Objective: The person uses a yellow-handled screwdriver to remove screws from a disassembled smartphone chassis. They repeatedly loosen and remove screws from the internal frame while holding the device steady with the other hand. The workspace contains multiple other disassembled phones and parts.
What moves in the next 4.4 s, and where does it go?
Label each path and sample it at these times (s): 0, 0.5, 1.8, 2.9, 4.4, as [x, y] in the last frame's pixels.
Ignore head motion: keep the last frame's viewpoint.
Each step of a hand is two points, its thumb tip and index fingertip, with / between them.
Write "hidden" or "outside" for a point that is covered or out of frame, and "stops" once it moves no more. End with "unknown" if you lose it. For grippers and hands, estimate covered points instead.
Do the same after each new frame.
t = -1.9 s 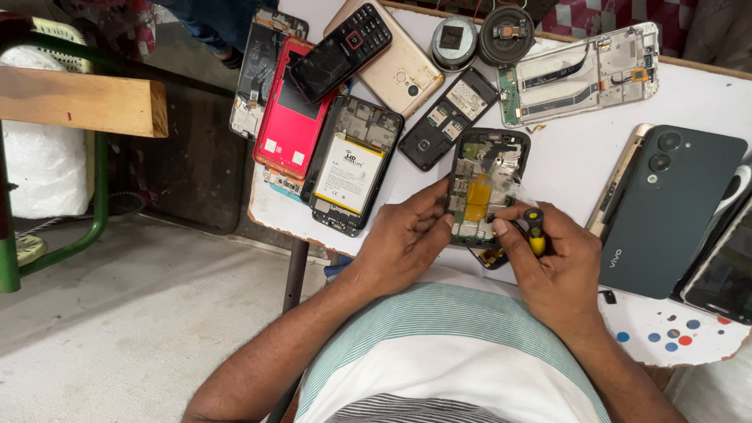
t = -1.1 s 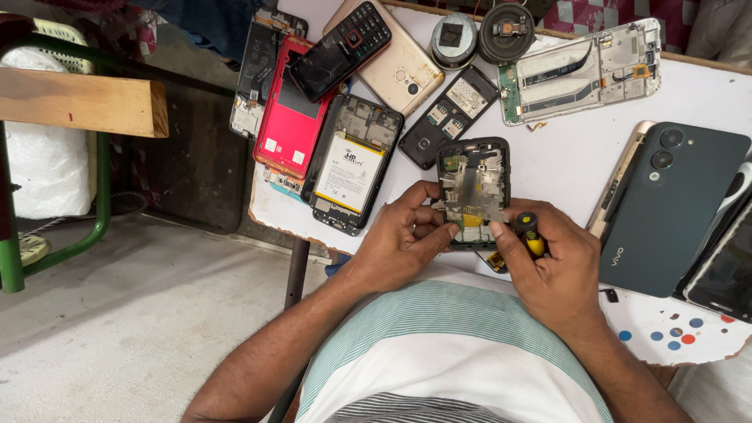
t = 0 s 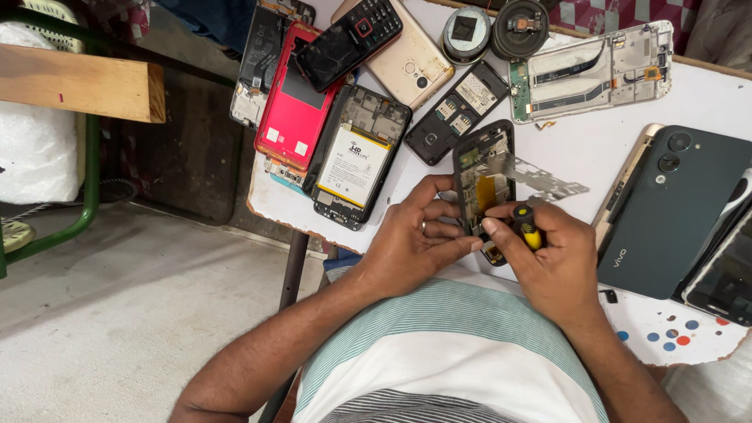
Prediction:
left hand: [475, 244]/[464, 188] [475, 245]/[464, 188] [471, 240]/[468, 189] [461, 234]/[458, 192] [470, 243]/[467, 184]

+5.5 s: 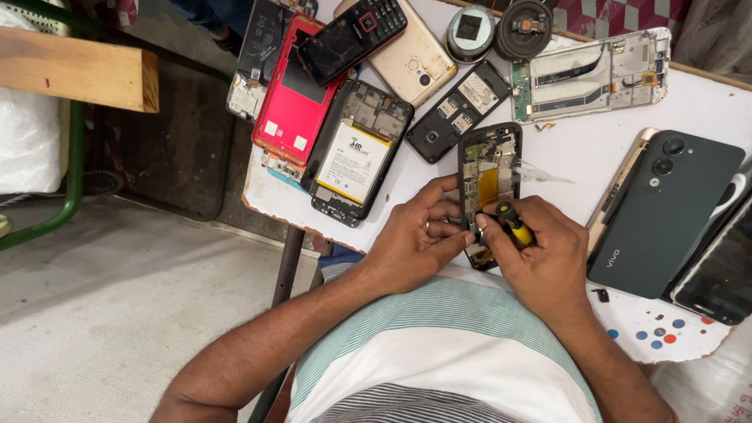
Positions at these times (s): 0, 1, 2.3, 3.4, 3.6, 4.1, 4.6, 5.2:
black opened smartphone chassis: [490, 182] [497, 184] [497, 172] [489, 168] [493, 168] stops
yellow-handled screwdriver: [515, 227] [516, 222] [533, 234] [521, 215] stops
left hand: [467, 240]/[467, 179] [465, 239]/[467, 176] [456, 207]/[471, 165] [462, 226]/[466, 176] stops
right hand: [483, 219]/[494, 207] [482, 222]/[492, 213] [492, 224]/[497, 213] [488, 205]/[497, 194] stops

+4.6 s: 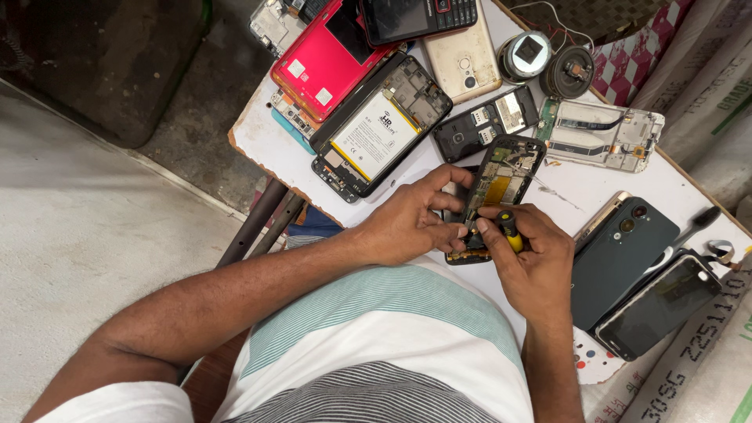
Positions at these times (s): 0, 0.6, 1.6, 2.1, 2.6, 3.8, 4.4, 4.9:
yellow-handled screwdriver: [510, 233] [513, 232] [504, 236] [508, 237] [518, 237] [514, 220] [518, 232] [522, 244]
left hand: [461, 231]/[472, 185] [461, 229]/[473, 185] [466, 231]/[460, 224] [465, 229]/[462, 222] [462, 231]/[462, 187] [461, 248]/[475, 168] [462, 248]/[471, 169] [463, 251]/[471, 173]
right hand: [485, 224]/[487, 210] [482, 221]/[491, 210] [474, 230]/[475, 223] [476, 232]/[477, 220] [488, 229]/[489, 213] [478, 215]/[485, 208] [492, 224]/[493, 205] [483, 232]/[492, 228]

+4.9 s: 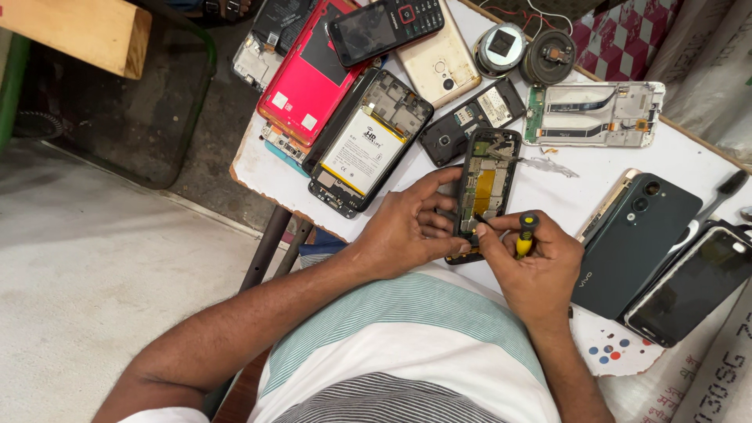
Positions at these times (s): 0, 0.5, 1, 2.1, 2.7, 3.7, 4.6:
black opened smartphone chassis: [486, 187] [490, 189] [494, 212] [472, 184] stops
yellow-handled screwdriver: [525, 236] [511, 243] [491, 266] [486, 258] [497, 261] [488, 264] [489, 258]
left hand: [463, 251]/[462, 172] [460, 255]/[460, 174] [483, 206]/[474, 189] [465, 215]/[451, 143] [460, 218]/[446, 145] stops
right hand: [484, 229]/[493, 223] [473, 234]/[483, 241] [458, 258]/[471, 253] [488, 241]/[494, 231] [487, 234]/[497, 231] [485, 240]/[492, 235] [491, 238]/[497, 222]

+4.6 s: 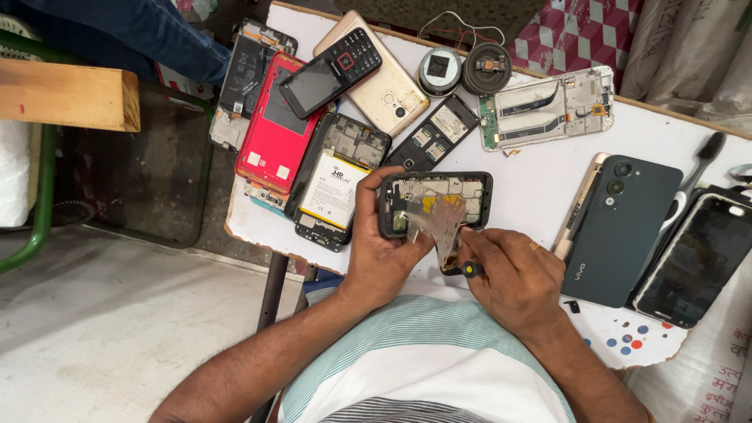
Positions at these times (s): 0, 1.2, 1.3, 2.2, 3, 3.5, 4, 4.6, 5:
yellow-handled screwdriver: [471, 269] [481, 288] [478, 289] [475, 289] [478, 285] [511, 255] [496, 235] [490, 233] [486, 236]
left hand: [436, 234]/[401, 169] [435, 241]/[403, 174] [440, 238]/[403, 175] [435, 229]/[397, 165] [438, 246]/[405, 178] [444, 228]/[399, 159] [434, 208]/[423, 154] [426, 203]/[412, 146] [428, 204]/[416, 149]
right hand: [471, 248]/[470, 233] [468, 249]/[474, 246] [466, 252]/[474, 247] [471, 252]/[473, 248] [471, 261]/[480, 249] [483, 242]/[489, 228] [471, 235]/[471, 224] [462, 232]/[467, 224] [456, 235]/[463, 228]

